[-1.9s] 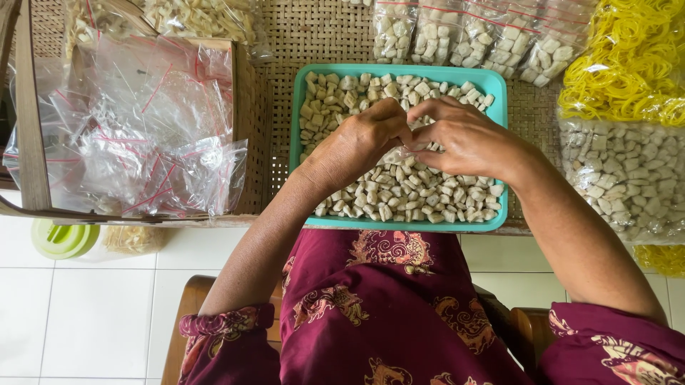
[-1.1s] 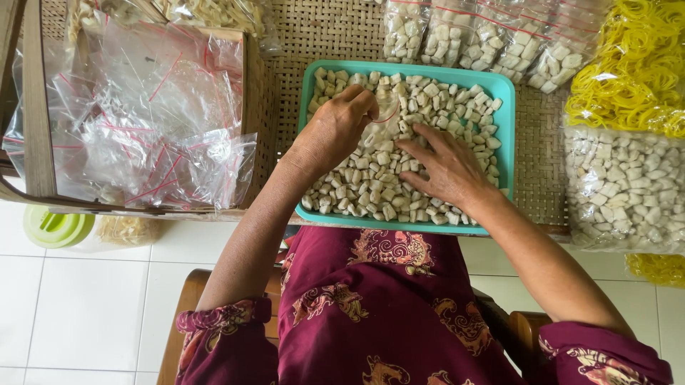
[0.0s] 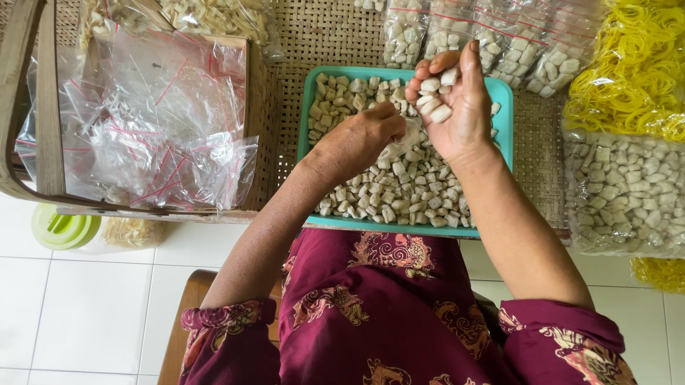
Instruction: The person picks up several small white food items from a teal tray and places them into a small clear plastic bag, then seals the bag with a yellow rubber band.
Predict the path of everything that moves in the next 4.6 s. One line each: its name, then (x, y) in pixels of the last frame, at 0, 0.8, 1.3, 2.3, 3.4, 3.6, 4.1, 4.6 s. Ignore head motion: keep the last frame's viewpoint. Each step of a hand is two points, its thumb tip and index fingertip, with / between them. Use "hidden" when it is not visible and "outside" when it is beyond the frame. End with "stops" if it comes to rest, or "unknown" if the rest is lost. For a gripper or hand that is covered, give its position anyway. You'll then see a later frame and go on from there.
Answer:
small clear zip bag with red stripe: (402, 139) (387, 149) (396, 121) (401, 123) (393, 134) (390, 137) (385, 143) (388, 149)
handful of white food pieces: (436, 95) (396, 141) (393, 129) (398, 130) (390, 137) (386, 139) (382, 149) hidden
left hand: (396, 134)/(395, 139) (391, 132)/(392, 130) (401, 153)/(402, 125) (399, 145)/(407, 133) (397, 136)/(403, 125) (397, 142)/(401, 128) (386, 150)/(389, 139) (394, 158)/(398, 145)
right hand: (471, 47)/(437, 70) (402, 143)/(407, 136) (418, 122)/(410, 120) (420, 129)/(406, 113) (412, 126)/(400, 121) (412, 130)/(396, 119) (424, 187)/(425, 152) (428, 184)/(422, 172)

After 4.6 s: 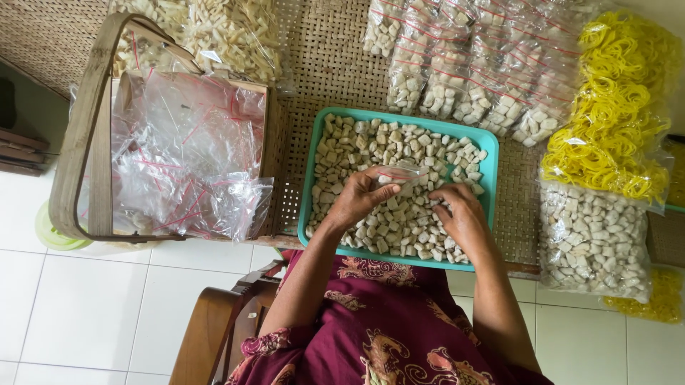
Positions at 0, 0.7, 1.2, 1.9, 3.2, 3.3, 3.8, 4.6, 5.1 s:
small clear zip bag with red stripe: (400, 179) (404, 187) (403, 185) (404, 185) (425, 187) (422, 187) (413, 172) (411, 170) (409, 166)
a few white food pieces: (441, 200) (420, 165) (422, 174) hidden hidden hidden hidden hidden hidden
a few white food pieces: hidden hidden hidden hidden hidden hidden (438, 171) (449, 172) (419, 155)
left hand: (406, 188)/(411, 175) (407, 195)/(409, 186) (406, 194)/(408, 186) (407, 193)/(407, 171) (413, 186)/(415, 187) (411, 187)/(414, 189) (396, 170)/(400, 171) (402, 166)/(402, 170) (398, 163)/(401, 167)
right hand: (433, 209)/(428, 197) (424, 177)/(411, 163) (425, 175)/(414, 165) (424, 183)/(422, 183) (431, 181)/(427, 174) (431, 182)/(428, 176) (434, 192)/(435, 156) (442, 181)/(437, 177) (422, 161)/(410, 145)

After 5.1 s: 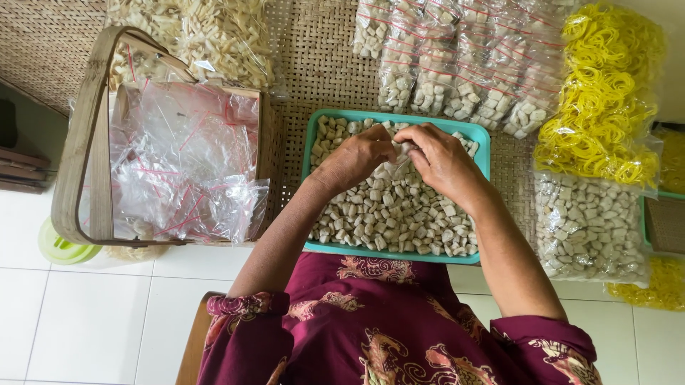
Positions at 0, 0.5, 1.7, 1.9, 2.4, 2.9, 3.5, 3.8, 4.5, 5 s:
left hand: (389, 158)/(392, 161) (390, 155)/(393, 159) (390, 155)/(394, 157) (389, 155)/(393, 157) (390, 152)/(395, 152) (417, 188)/(415, 157) (414, 187)/(412, 170) (415, 188)/(408, 169) (419, 188)/(409, 170) (411, 186)/(408, 169)
right hand: (411, 153)/(397, 138) (423, 153)/(405, 153) (424, 157)/(421, 141) (412, 153)/(399, 135) (408, 164)/(403, 155) (421, 165)/(421, 154) (431, 166)/(423, 156) (434, 164)/(423, 153) (431, 167)/(424, 158) (431, 167)/(424, 162)

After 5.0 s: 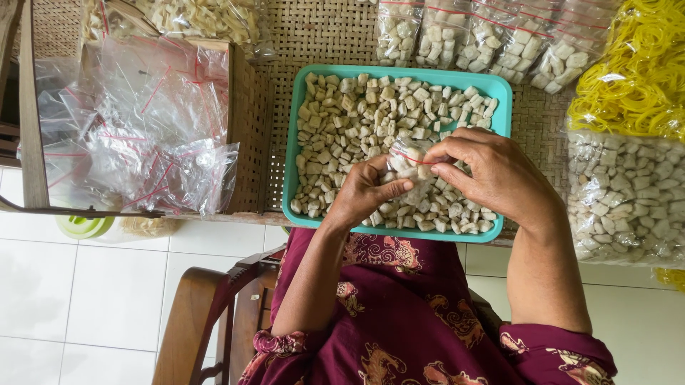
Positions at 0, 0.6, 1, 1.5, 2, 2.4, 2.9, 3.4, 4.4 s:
small clear zip bag with red stripe: (410, 166) (408, 165) (408, 163) (408, 170) (405, 171) (406, 174) (405, 180) (408, 192) (402, 190)
left hand: (414, 186)/(413, 167) (417, 181)/(412, 167) (418, 178)/(415, 159) (407, 167)/(411, 165) (412, 170)/(415, 168) (417, 179)/(414, 167) (413, 180)/(409, 169) (409, 173)/(417, 165) (399, 161)/(401, 165)
right hand: (434, 168)/(427, 161) (426, 175)/(425, 161) (423, 174)/(420, 152) (424, 173)/(415, 153) (417, 173)/(415, 153) (417, 172)/(417, 155) (416, 171)/(407, 158) (417, 172)/(410, 167) (415, 167)/(418, 167)

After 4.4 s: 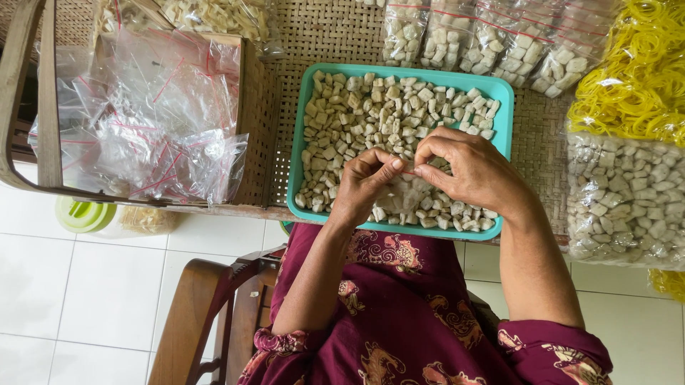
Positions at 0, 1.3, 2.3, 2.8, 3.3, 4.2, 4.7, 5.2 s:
small clear zip bag with red stripe: (405, 189) (414, 167) (409, 149) outside outside outside stops
left hand: (402, 161)/(404, 165) (416, 195)/(416, 172) (421, 163)/(413, 154) (431, 169)/(435, 153) (431, 175)/(439, 160) (325, 131)/(340, 119) (222, 100)/(174, 76) (209, 97)/(179, 72)
right hand: (417, 168)/(420, 168) (423, 146)/(422, 143) (426, 145)/(423, 140) outside outside (469, 140)/(463, 126) (492, 188)/(487, 178) (490, 192)/(483, 181)

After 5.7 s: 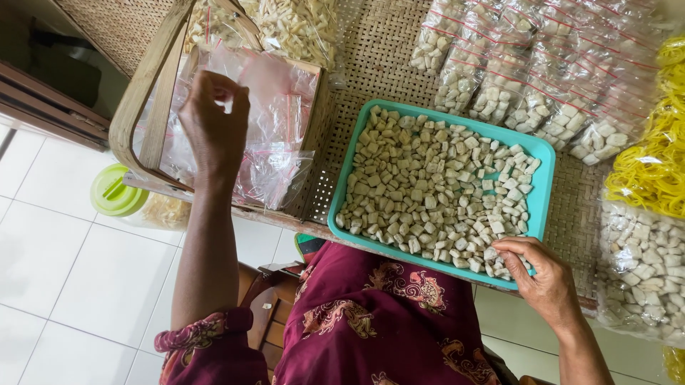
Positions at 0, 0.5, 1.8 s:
small clear zip bag with red stripe: (260, 88) (448, 222) (466, 226)
left hand: (241, 91)/(236, 89) (455, 222)/(439, 212) (464, 220)/(456, 218)
right hand: (504, 257)/(497, 244) (474, 229)/(498, 175) (482, 223)/(471, 219)

